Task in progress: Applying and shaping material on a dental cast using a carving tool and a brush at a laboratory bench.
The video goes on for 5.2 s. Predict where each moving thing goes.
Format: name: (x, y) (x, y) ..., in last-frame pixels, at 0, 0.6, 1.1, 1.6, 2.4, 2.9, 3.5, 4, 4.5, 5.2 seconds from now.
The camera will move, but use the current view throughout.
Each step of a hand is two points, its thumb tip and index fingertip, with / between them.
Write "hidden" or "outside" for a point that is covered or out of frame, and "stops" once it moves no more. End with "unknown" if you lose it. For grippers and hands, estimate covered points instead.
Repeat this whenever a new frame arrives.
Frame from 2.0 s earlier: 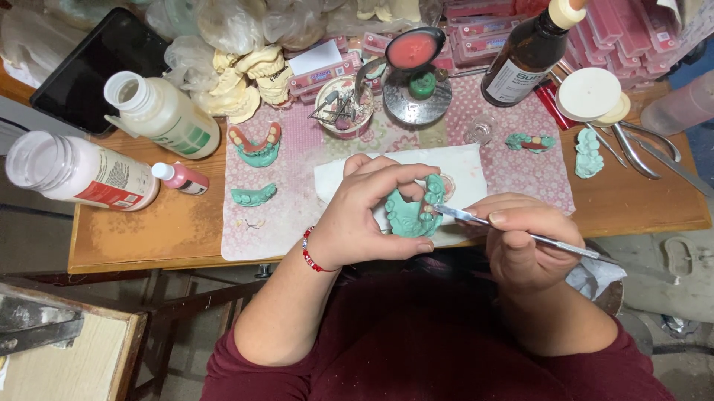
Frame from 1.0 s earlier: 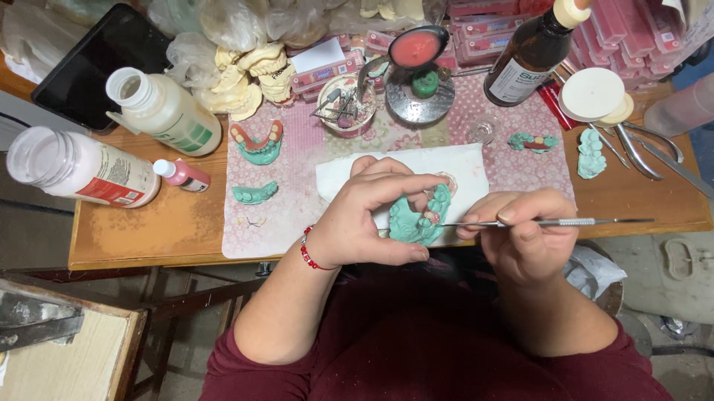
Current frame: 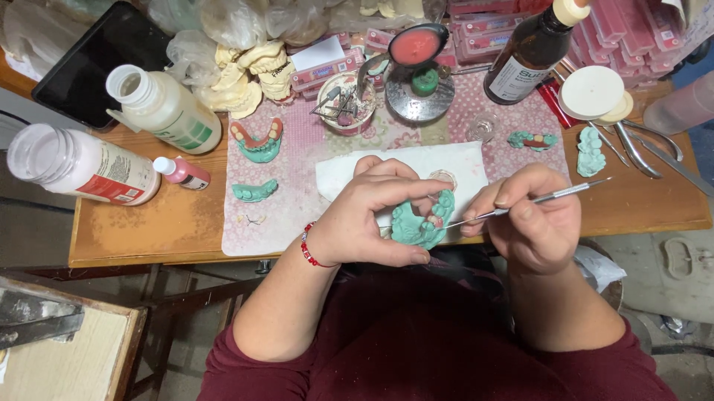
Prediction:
green full-arch dental cast: (422, 224) (422, 224) (422, 224) (433, 247) (434, 243) (432, 243) (413, 195) stops
metal wax spatula: (529, 203) (566, 231) (575, 247) (557, 177) (596, 158) (571, 193) (562, 136) (514, 227) (493, 240) (520, 168)
left hand: (429, 261)/(448, 186) (431, 262)/(447, 186) (431, 261)/(447, 185) (432, 284)/(456, 223) (432, 281)/(456, 217) (433, 281)/(454, 218) (434, 232)/(425, 154) (438, 230)/(414, 151) (440, 227)/(417, 149) (441, 225)/(418, 149)
right hand: (517, 206)/(504, 202) (528, 232)/(514, 225) (533, 240)/(515, 231) (506, 172)/(495, 178) (550, 140)/(544, 137) (512, 188)/(506, 188) (518, 128)/(510, 130) (503, 240)/(484, 217) (475, 250)/(468, 221) (501, 142)/(498, 132)

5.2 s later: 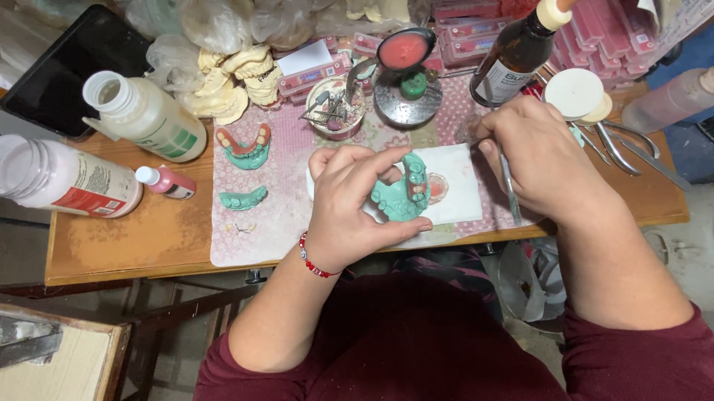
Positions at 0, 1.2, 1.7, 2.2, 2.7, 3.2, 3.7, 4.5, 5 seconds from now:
metal wax spatula: (505, 169) (490, 234) (499, 228) (499, 232) (504, 231) (492, 229) (498, 227) (495, 244) (530, 257)
left hand: (431, 228)/(406, 153) (433, 227)/(406, 152) (432, 231)/(408, 152) (430, 233)/(405, 153) (429, 232)/(405, 155) (430, 231)/(406, 153) (430, 234)/(408, 156) (430, 237)/(412, 160) (419, 254)/(400, 165)
right hand: (486, 144)/(483, 134) (470, 257)/(471, 228) (474, 251)/(479, 225) (479, 255)/(482, 232) (485, 251)/(488, 228) (467, 254)/(477, 231) (470, 247)/(481, 227) (473, 255)/(480, 240) (514, 270)/(486, 230)

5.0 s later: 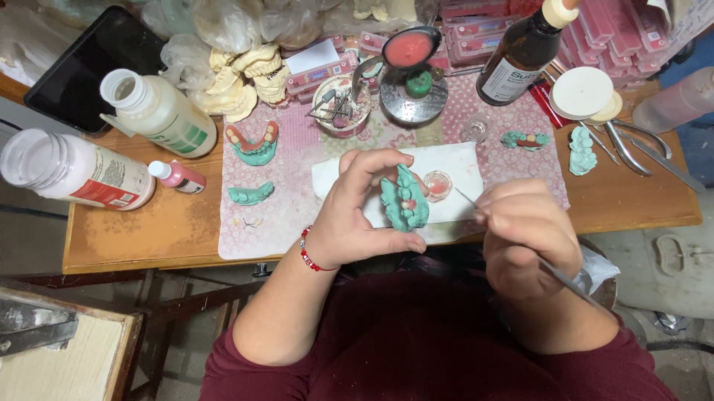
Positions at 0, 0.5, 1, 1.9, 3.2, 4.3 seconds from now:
green full-arch dental cast: (405, 203) (407, 206) (412, 210) (417, 216) (425, 197) (312, 173)
metal wax spatula: (535, 254) (535, 270) (526, 260) (536, 231) (519, 209) (571, 201)
left hand: (423, 250)/(406, 162) (428, 254)/(413, 163) (430, 259)/(424, 163) (426, 264)/(434, 177) (437, 230)/(418, 163) (324, 199)/(295, 144)
right hand: (518, 267)/(491, 227) (506, 275)/(482, 249) (518, 264)/(488, 252) (525, 232)/(505, 229) (485, 201)/(496, 190) (557, 183)/(541, 145)

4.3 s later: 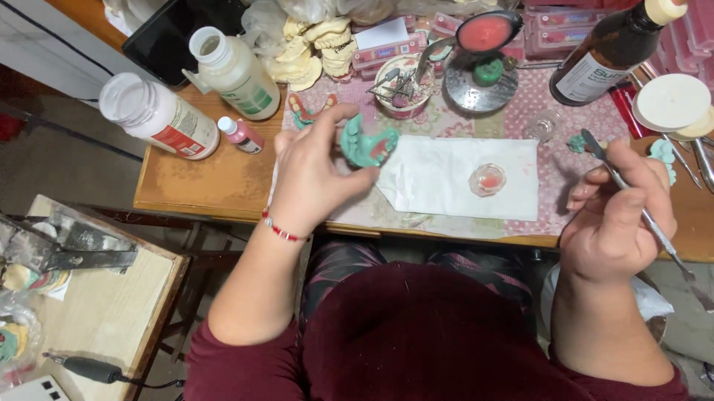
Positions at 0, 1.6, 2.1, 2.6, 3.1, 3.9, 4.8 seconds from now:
metal wax spatula: (645, 214) hidden (611, 207) (559, 227) (567, 245) (571, 242) (583, 252)
small glass dish with pink acrylic: (486, 179) (486, 179) (486, 179) (489, 182) (494, 184) (487, 185) (476, 197)
left hand: (376, 173)/(357, 115) (260, 197)/(256, 181) (445, 200)/(443, 165) (501, 178)/(503, 166) (511, 181)/(510, 169) (504, 180)/(501, 170) (502, 199)/(482, 182)
right hand: (633, 191)/(620, 149) (640, 188)/(622, 177) (606, 196)/(599, 192) (535, 215)/(528, 210) (533, 216)/(519, 213) (546, 228)/(532, 219) (549, 231)/(532, 232)

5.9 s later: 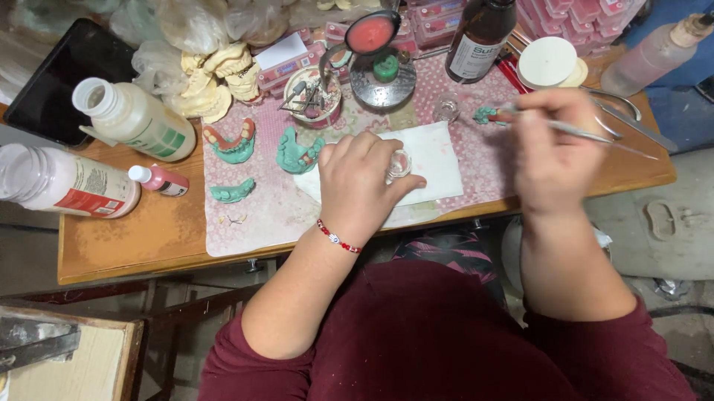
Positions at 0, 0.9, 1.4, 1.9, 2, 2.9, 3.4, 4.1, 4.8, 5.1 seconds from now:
metal wax spatula: (578, 133) (535, 108) (519, 99) (491, 179) (493, 182) (482, 185) (479, 193) (463, 189) (491, 169) (478, 177)
small green partial dental cast: (232, 192) (232, 192) (222, 191) (371, 154) (391, 151) (399, 151) (400, 160) (405, 168) (403, 174) (400, 173)
left hand: (427, 182)/(397, 156) (221, 218)/(205, 186) (229, 205)/(220, 193) (365, 172)/(371, 140) (385, 169)/(391, 136) (395, 167)/(398, 137) (397, 177)/(401, 147) (403, 188)/(405, 158) (403, 189)/(403, 160) (400, 189)/(400, 165)

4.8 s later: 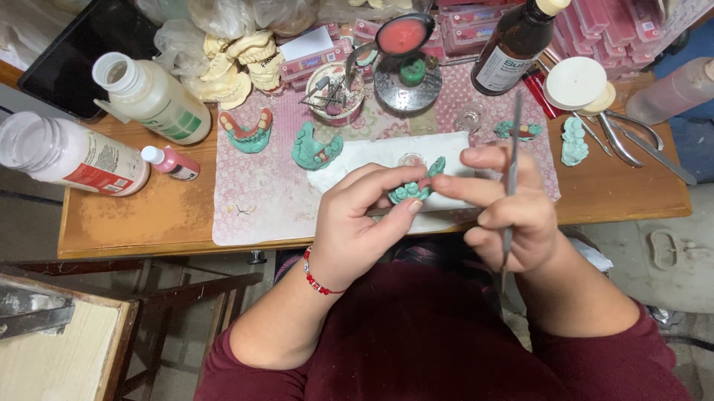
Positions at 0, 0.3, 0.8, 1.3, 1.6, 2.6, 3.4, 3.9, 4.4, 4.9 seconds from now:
metal wax spatula: (511, 189) (497, 195) (524, 192) (497, 209) (485, 215) (494, 210) (532, 196) (465, 202) (571, 145) (502, 118)
small green partial dental cast: (419, 184) (417, 183) (409, 184) (413, 188) (413, 187) (414, 189) (407, 179) (401, 183) (392, 179) (395, 174)
left hand: (417, 200)/(421, 170) (415, 199)/(419, 174) (408, 199)/(411, 169) (411, 204)/(415, 175) (411, 202)/(415, 175) (411, 205)/(415, 177) (402, 198)/(407, 176) (399, 199)/(402, 174) (391, 196)/(384, 161) (390, 195)/(381, 162)
right hand: (473, 238)/(488, 225) (454, 242)/(471, 229) (470, 243)/(490, 234) (448, 248)/(470, 236) (448, 236)/(457, 233) (445, 246)/(463, 237) (491, 229)/(500, 220) (435, 243)/(439, 227) (523, 172)/(536, 172) (488, 138)/(487, 123)

